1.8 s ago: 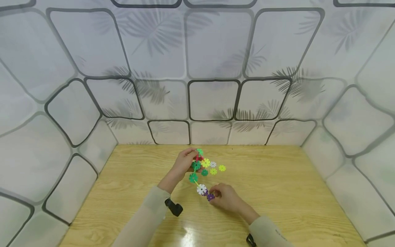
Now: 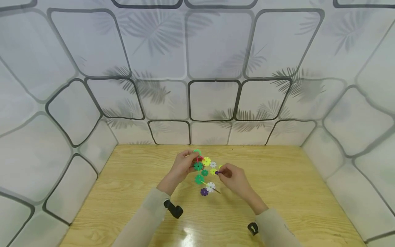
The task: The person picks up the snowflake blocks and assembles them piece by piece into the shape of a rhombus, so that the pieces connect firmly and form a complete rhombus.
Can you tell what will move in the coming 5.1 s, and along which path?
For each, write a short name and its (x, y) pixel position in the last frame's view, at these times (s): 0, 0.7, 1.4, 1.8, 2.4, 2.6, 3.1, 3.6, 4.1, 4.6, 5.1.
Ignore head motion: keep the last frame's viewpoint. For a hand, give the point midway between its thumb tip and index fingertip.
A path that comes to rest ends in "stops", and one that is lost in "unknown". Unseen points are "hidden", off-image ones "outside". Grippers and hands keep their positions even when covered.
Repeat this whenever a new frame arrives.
purple snowflake block: (218, 173) (215, 166) (214, 165) (215, 164) (215, 164) (215, 164) (215, 165) (211, 163) stops
left hand: (199, 154) (199, 155) (201, 153) (203, 155) (204, 154) (204, 154) (208, 159) (205, 156) stops
right hand: (218, 175) (216, 168) (215, 167) (214, 166) (214, 166) (214, 167) (213, 167) (219, 167) (219, 169) stops

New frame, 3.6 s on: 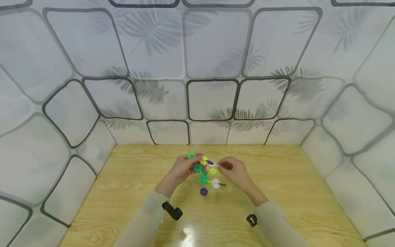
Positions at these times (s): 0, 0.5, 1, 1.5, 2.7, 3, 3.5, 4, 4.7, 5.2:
yellow snowflake block: hidden (221, 168) (222, 168) (222, 168) (226, 168) (224, 166) (221, 164) (218, 162) (215, 161) (215, 161)

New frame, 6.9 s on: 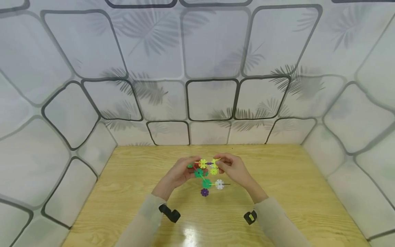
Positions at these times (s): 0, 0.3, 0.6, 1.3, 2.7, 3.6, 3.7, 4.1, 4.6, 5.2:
purple snowflake block: (209, 163) (207, 167) (206, 169) (204, 168) (202, 167) (201, 168) (201, 168) (199, 165) stops
yellow snowflake block: (215, 162) (213, 165) (211, 167) (211, 167) (208, 166) (207, 166) (207, 166) (205, 164) stops
yellow snowflake block: (214, 171) (214, 171) (214, 171) (214, 171) (214, 171) (215, 172) (216, 172) (216, 169) (215, 162) (213, 162)
left hand: (202, 159) (203, 164) (207, 168) (207, 168) (204, 168) (203, 168) (203, 167) (202, 163) stops
right hand: (214, 161) (212, 163) (210, 165) (217, 161) (215, 172) (216, 172) (217, 172) (218, 168) (217, 163) (216, 164)

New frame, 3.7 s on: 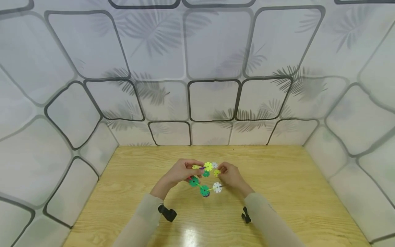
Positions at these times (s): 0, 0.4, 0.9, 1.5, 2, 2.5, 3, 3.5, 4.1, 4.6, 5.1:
yellow snowflake block: (217, 172) (218, 169) (217, 163) (215, 163) (214, 163) (213, 162) (213, 161) (213, 161) (210, 165) stops
right hand: (218, 173) (219, 169) (219, 164) (217, 164) (216, 165) (215, 164) (215, 164) (215, 163) (211, 166) (214, 165) (218, 159)

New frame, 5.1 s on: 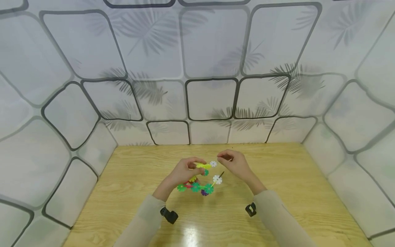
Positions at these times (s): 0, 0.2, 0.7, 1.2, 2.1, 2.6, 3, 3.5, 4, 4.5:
right hand: (217, 158) (217, 158) (217, 160) (217, 163) (214, 164) (214, 165) (217, 166) (218, 165) (217, 157) (214, 155)

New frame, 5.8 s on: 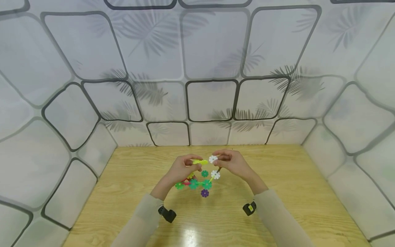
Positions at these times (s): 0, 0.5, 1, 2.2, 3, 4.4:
white snowflake block: (213, 159) (212, 161) (212, 161) (212, 160) (211, 162) (202, 163)

